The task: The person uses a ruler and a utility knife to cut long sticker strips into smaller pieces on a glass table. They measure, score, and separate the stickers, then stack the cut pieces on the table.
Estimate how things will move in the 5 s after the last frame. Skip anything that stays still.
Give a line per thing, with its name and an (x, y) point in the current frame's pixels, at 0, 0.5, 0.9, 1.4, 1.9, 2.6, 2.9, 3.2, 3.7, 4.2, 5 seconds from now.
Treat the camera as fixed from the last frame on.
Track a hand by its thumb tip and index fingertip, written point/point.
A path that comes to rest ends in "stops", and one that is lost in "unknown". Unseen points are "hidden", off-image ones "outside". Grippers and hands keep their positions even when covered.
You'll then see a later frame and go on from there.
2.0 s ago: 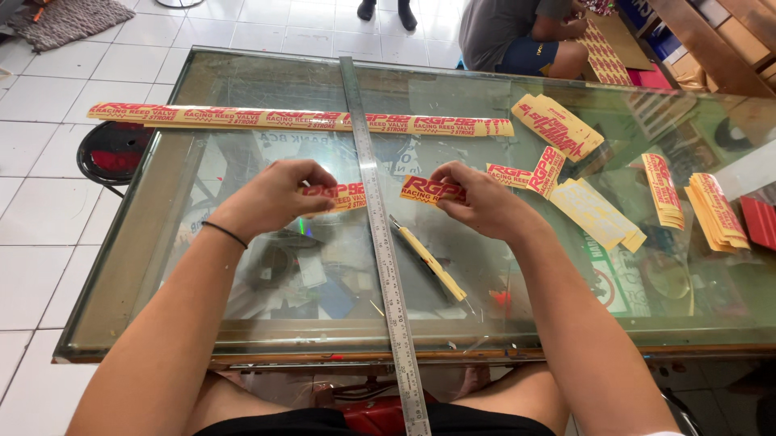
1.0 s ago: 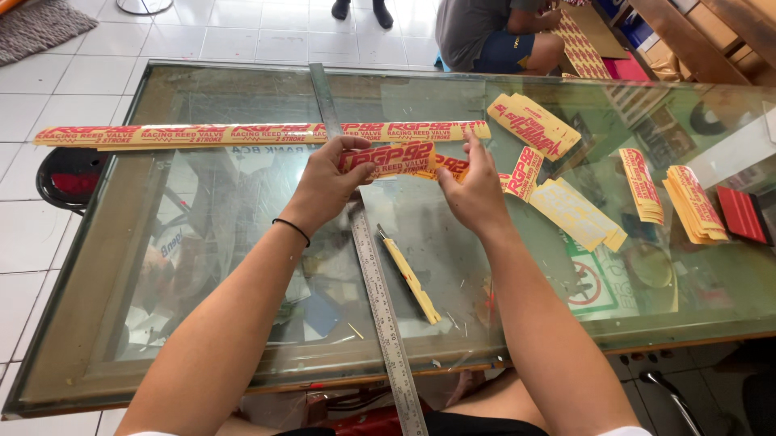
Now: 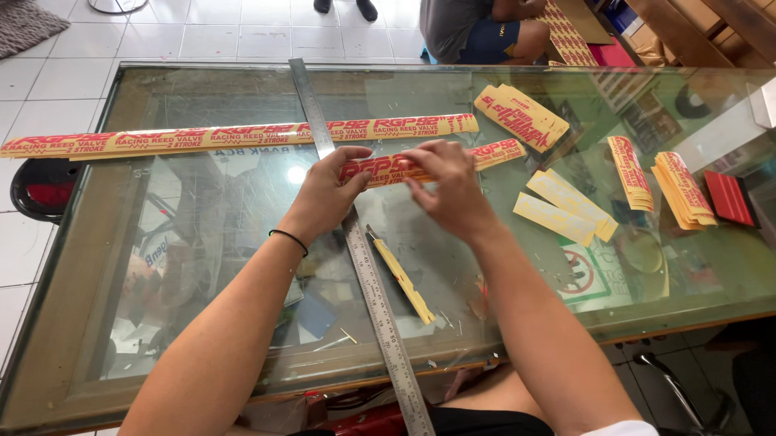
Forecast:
small bunch of RGP92 stickers: (378, 171) (372, 174) (380, 163) (375, 161) (393, 162) (377, 169) (381, 166) (378, 170) (385, 176) (405, 166) (630, 157)
cut RGP92 sticker: (495, 153) (495, 153) (449, 174) (439, 193) (400, 167) hidden hidden hidden hidden hidden hidden
left hand: (368, 178)/(369, 152) (374, 175)/(374, 149) (359, 170)/(359, 142) (355, 169)/(354, 143) (369, 163)/(369, 141) (353, 176)/(361, 159) (351, 175)/(364, 155) (354, 172)/(365, 152) (371, 191)/(372, 155) (388, 181)/(372, 140) (602, 203)/(617, 170)
right hand: (408, 183)/(401, 156) (369, 188)/(374, 148) (435, 162)/(450, 154) (423, 186)/(464, 158) (416, 146)/(425, 150) (403, 178)/(395, 163) (405, 175)/(407, 135) (396, 195)/(387, 148) (400, 201)/(396, 161) (418, 192)/(420, 155) (615, 172)/(641, 169)

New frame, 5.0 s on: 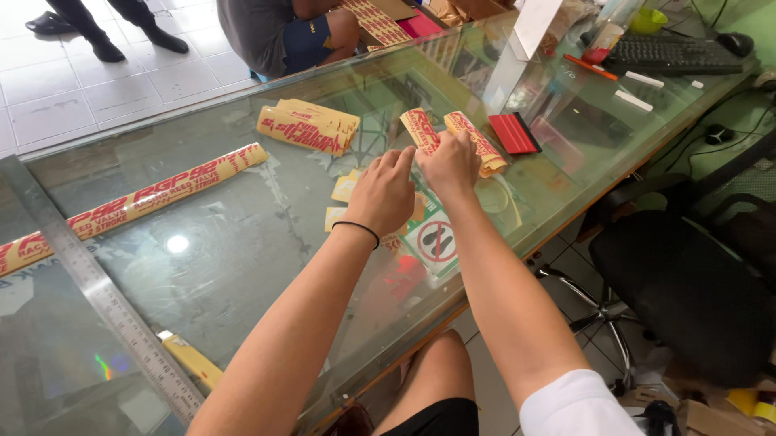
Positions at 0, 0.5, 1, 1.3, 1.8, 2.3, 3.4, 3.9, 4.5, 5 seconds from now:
long steel ruler: (97, 288) (97, 288) (97, 288) (97, 288) (97, 288) (97, 288) (97, 288) (97, 288) (97, 288) (175, 347)
small bunch of RGP92 stickers: (423, 133) (426, 140) (422, 141) (412, 156) (380, 158) (327, 160) (352, 181) (338, 196) (334, 202) (334, 202)
curled stack of RGP92 stickers: (413, 122) (413, 122) (423, 145) hidden hidden hidden hidden hidden hidden hidden
pale yellow face-down stickers: (346, 200) (346, 200) (346, 200) (346, 200) (346, 200) (372, 176) (406, 136) (403, 143) stops
left hand: (412, 187)/(411, 152) (401, 180)/(406, 150) (397, 171)/(401, 140) (391, 164)/(404, 125) (355, 166)/(361, 147) (304, 180)/(304, 151) (328, 190)/(333, 170) (321, 211)/(323, 181) (46, 241)/(21, 211) (61, 247)/(56, 244)
right hand: (417, 151)/(438, 140) (425, 164)/(444, 152) (419, 172)/(434, 158) (419, 173)/(422, 163) (362, 174)/(376, 146) (375, 189)/(383, 166) (362, 165)/(358, 142) (352, 196)/(350, 187) (205, 337)/(214, 301) (190, 391)/(221, 344)

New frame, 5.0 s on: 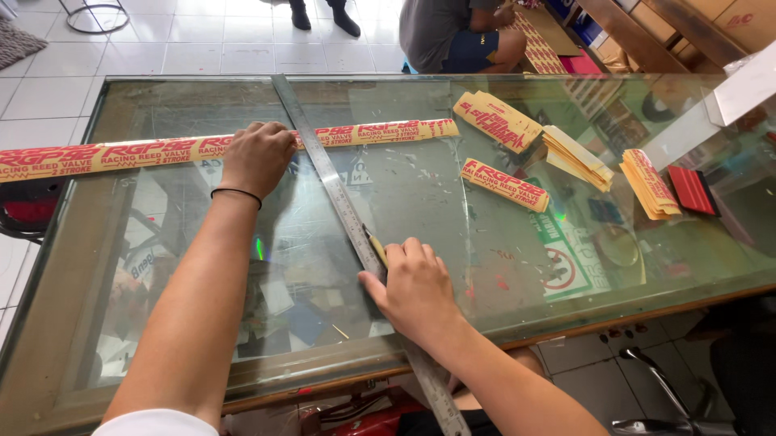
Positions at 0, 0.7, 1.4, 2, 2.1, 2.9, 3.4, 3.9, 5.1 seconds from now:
long steel ruler: (361, 245) (370, 221) (356, 239) (368, 233) (369, 231) (363, 222) (367, 218) (370, 225) (370, 225)
yellow utility knife: (378, 251) (391, 238) (395, 223) (408, 211) (407, 209) (411, 207) (420, 192) (410, 192) (396, 212)
long yellow and red sticker strip: (170, 151) (177, 184) (194, 256) (223, 272) (224, 269) (240, 258) (240, 255) (230, 263) (230, 263)
left hand: (295, 146)/(290, 142) (285, 156)/(282, 157) (286, 255)/(298, 250) (373, 253)/(369, 215) (380, 256)/(367, 215) (377, 250)/(365, 215) stops
right hand: (365, 281)/(391, 259) (372, 232)/(383, 218) (392, 230)/(395, 238) (399, 215)/(419, 204) (401, 214)/(420, 203) (401, 216)/(424, 199) (423, 207)/(422, 195) (413, 213)/(408, 195) (404, 230)/(392, 209)

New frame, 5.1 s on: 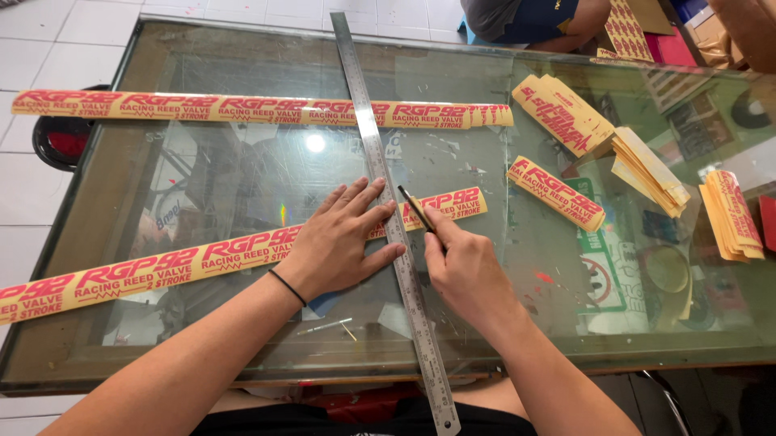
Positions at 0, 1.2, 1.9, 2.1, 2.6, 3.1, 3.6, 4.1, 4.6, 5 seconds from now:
long steel ruler: (392, 218) (392, 218) (394, 237) (395, 234) (354, 226) (361, 223) stops
yellow utility knife: (423, 218) (422, 262) (429, 236) (406, 247) (358, 224) (396, 203) (396, 204) (429, 190) (421, 201) (415, 206)
long yellow and red sticker strip: (242, 252) (242, 252) (242, 252) (242, 252) (215, 257) (235, 253) (243, 247) stops
left hand: (401, 249)/(394, 206) (403, 252)/(392, 212) (382, 187)/(379, 151) (332, 185)/(328, 174) (315, 233)/(309, 223) (372, 250)/(366, 204) (376, 249)/(363, 198) (374, 249)/(363, 194) (377, 249)/(364, 195) (374, 248)/(365, 201)
right hand: (430, 236)/(421, 207) (437, 306)/(430, 269) (409, 263)/(427, 251) (394, 277)/(414, 273) (346, 259)/(374, 243) (402, 226)/(409, 207) (399, 227)/(408, 207) (419, 213)/(428, 187) (419, 221)/(424, 196) (419, 227)/(422, 193)

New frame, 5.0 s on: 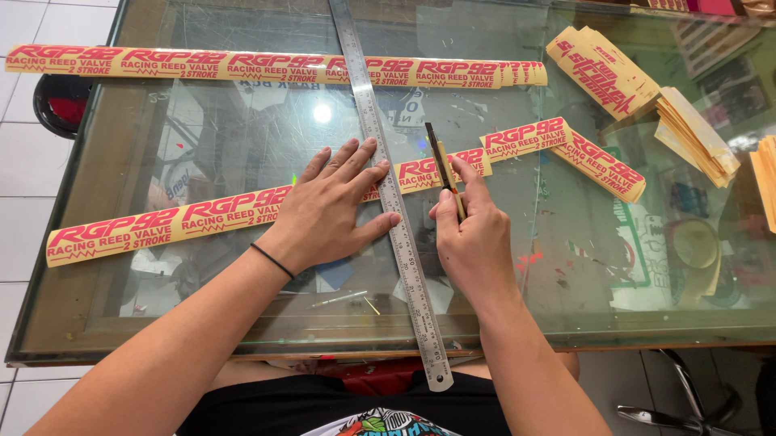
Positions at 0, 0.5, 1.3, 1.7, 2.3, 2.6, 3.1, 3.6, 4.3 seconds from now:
yellow utility knife: (444, 172) (439, 175) (405, 186) (416, 219) (461, 149) (413, 221) (399, 240) (429, 196) (493, 176)
long yellow and red sticker strip: (267, 206) (267, 206) (267, 206) (267, 206) (267, 206) (267, 206) (294, 206) (274, 220) (275, 207)
cut RGP92 sticker: hidden hidden hidden (442, 169) (473, 145) (480, 133) stops
left hand: (397, 218)/(386, 168) (397, 218)/(387, 166) (395, 218)/(388, 166) (399, 218)/(389, 167) (398, 218)/(388, 165) (344, 150)/(330, 96) (303, 218)/(309, 199) (401, 216)/(390, 163) (394, 220)/(382, 172)
right hand: (448, 195)/(451, 158) (444, 196)/(442, 164) (413, 217)/(405, 191) (427, 266)/(422, 226) (469, 176)/(472, 164) (397, 248)/(422, 233) (397, 264)/(416, 234) (447, 205)/(438, 170) (481, 177)/(490, 149)

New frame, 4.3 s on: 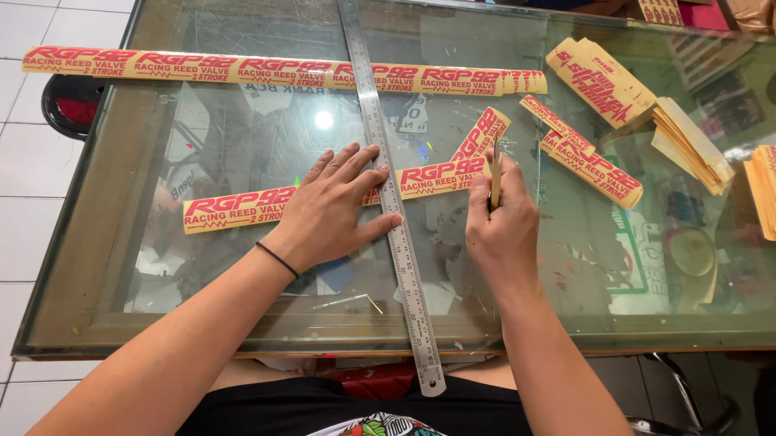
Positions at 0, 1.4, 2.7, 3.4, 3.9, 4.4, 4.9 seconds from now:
yellow utility knife: (495, 179) (473, 174) (408, 196) (452, 170) (404, 237) (389, 249) (417, 192)
long yellow and red sticker strip: (285, 205) (286, 209) (286, 209) (286, 209) (286, 209) (333, 205) (361, 208)
cut RGP92 sticker: hidden hidden (443, 177) (441, 182) (487, 161) stops
left hand: (398, 221)/(386, 174) (397, 222)/(388, 175) (397, 222)/(389, 173) (396, 222)/(387, 171) (319, 132)/(323, 105) (300, 213)/(300, 209) (388, 218)/(379, 169)
right hand: (482, 181)/(492, 154) (472, 188)/(473, 173) (416, 235)/(410, 202) (452, 200)/(460, 184) (387, 261)/(421, 242) (388, 268)/(408, 246) (428, 214)/(424, 184)

